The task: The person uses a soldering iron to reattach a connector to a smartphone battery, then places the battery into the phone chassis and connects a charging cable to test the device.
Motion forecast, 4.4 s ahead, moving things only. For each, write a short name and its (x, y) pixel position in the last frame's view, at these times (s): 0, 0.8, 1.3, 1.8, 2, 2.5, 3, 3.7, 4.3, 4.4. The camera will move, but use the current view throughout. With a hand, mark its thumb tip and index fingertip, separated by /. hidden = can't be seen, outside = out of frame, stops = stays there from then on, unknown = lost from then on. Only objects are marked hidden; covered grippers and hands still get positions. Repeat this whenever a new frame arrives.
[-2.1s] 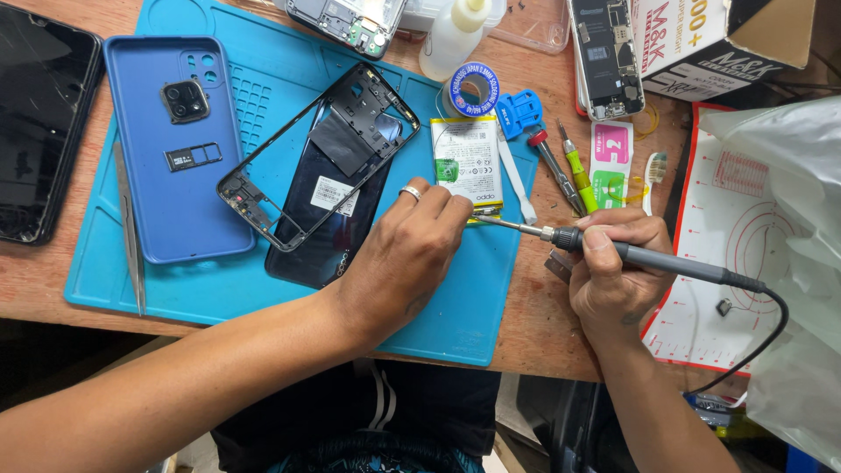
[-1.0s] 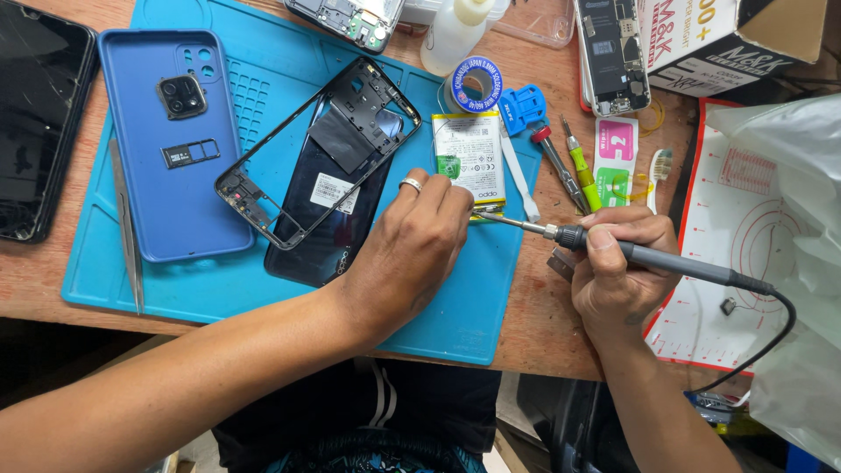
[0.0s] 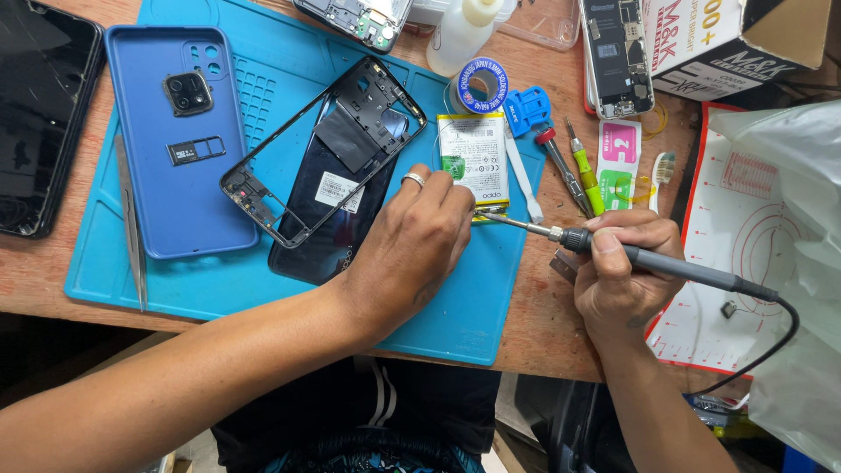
grey soldering iron: (637, 258) (586, 256) (557, 234) (650, 243) (652, 245) (639, 254) (634, 261) stops
thin solder wire strand: (440, 142) (460, 160) (455, 160) (428, 151) stops
left hand: (462, 221)/(460, 217) (479, 218)/(472, 219) (482, 236)/(476, 228) (452, 230)/(452, 217) (450, 222)/(447, 212) stops
right hand: (605, 236)/(619, 242) (524, 282)/(570, 270) (492, 247)/(527, 243) (629, 270)/(666, 216) (676, 266)/(656, 219) (626, 244)/(622, 241) (616, 247)/(610, 247) stops

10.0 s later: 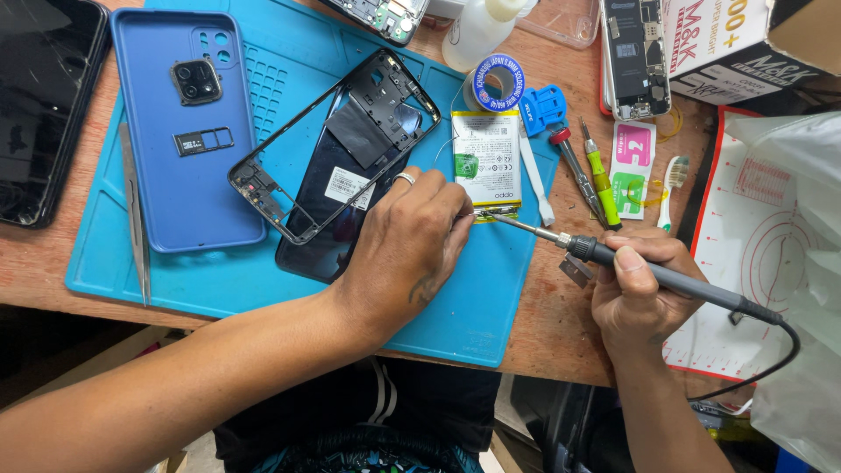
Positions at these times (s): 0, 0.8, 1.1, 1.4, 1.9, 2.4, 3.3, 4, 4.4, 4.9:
left hand: (468, 221)/(462, 216) (469, 221)/(464, 214) (469, 221)/(464, 215) (449, 236)/(459, 227) (434, 251)/(462, 220) stops

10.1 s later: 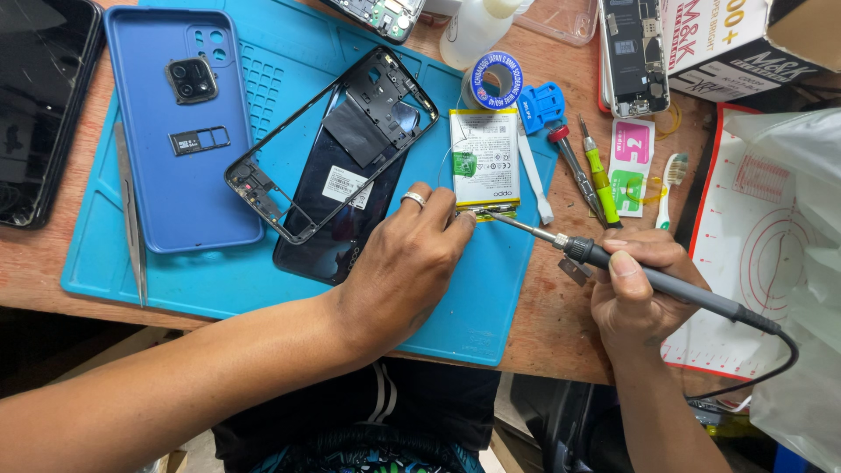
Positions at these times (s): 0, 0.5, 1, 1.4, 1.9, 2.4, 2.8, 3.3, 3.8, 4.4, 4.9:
grey soldering iron: (643, 276) (642, 275) (642, 277) (642, 278) (628, 299) (625, 301) (625, 302) (624, 301) (624, 301) (625, 300) (655, 295)
left hand: (431, 253)/(456, 226) (433, 251)/(457, 226) (432, 253)/(458, 224) (432, 252)/(458, 223) (433, 251)/(454, 230) (433, 251)/(457, 226) (434, 249)/(455, 228) (434, 251)/(457, 226) (434, 250)/(457, 225) (435, 251)/(459, 224) (458, 240)/(468, 222)
right hand: (624, 260)/(623, 257) (621, 259)/(620, 258) (622, 259)/(622, 259) (621, 262)/(622, 262) (605, 276)/(609, 274) (604, 278)/(609, 273) (604, 279)/(610, 275) (605, 280)/(612, 276) (606, 279)/(611, 275) (605, 278)/(612, 274) (647, 279)/(653, 280)

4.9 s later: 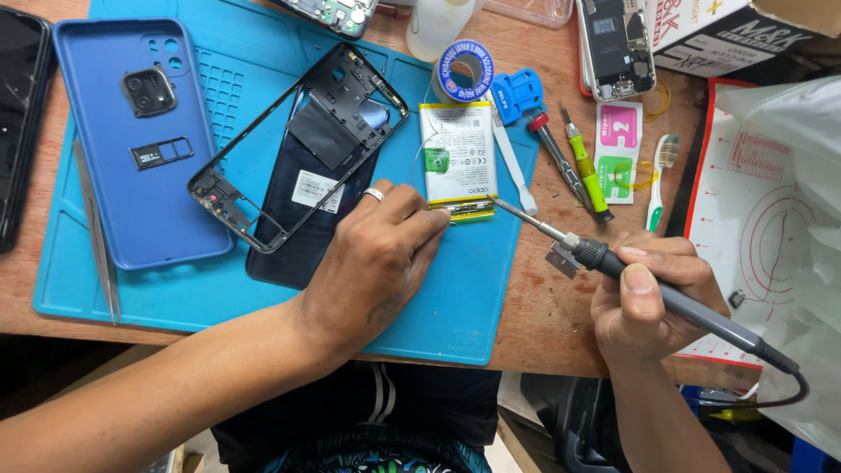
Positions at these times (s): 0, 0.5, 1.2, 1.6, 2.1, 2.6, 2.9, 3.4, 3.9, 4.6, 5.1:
grey soldering iron: (647, 284) (641, 291) (620, 289) (615, 288) (604, 300) (599, 305) stops
left hand: (436, 240)/(444, 221) (440, 232)/(438, 221) (443, 225)/(436, 214) stops
right hand: (637, 268)/(644, 268) (630, 276)/(635, 267) (596, 268)/(598, 265) (593, 265)/(595, 264) (584, 273)/(585, 266) (575, 280)/(580, 273) (576, 276)/(580, 268) (574, 277)/(576, 266) stops

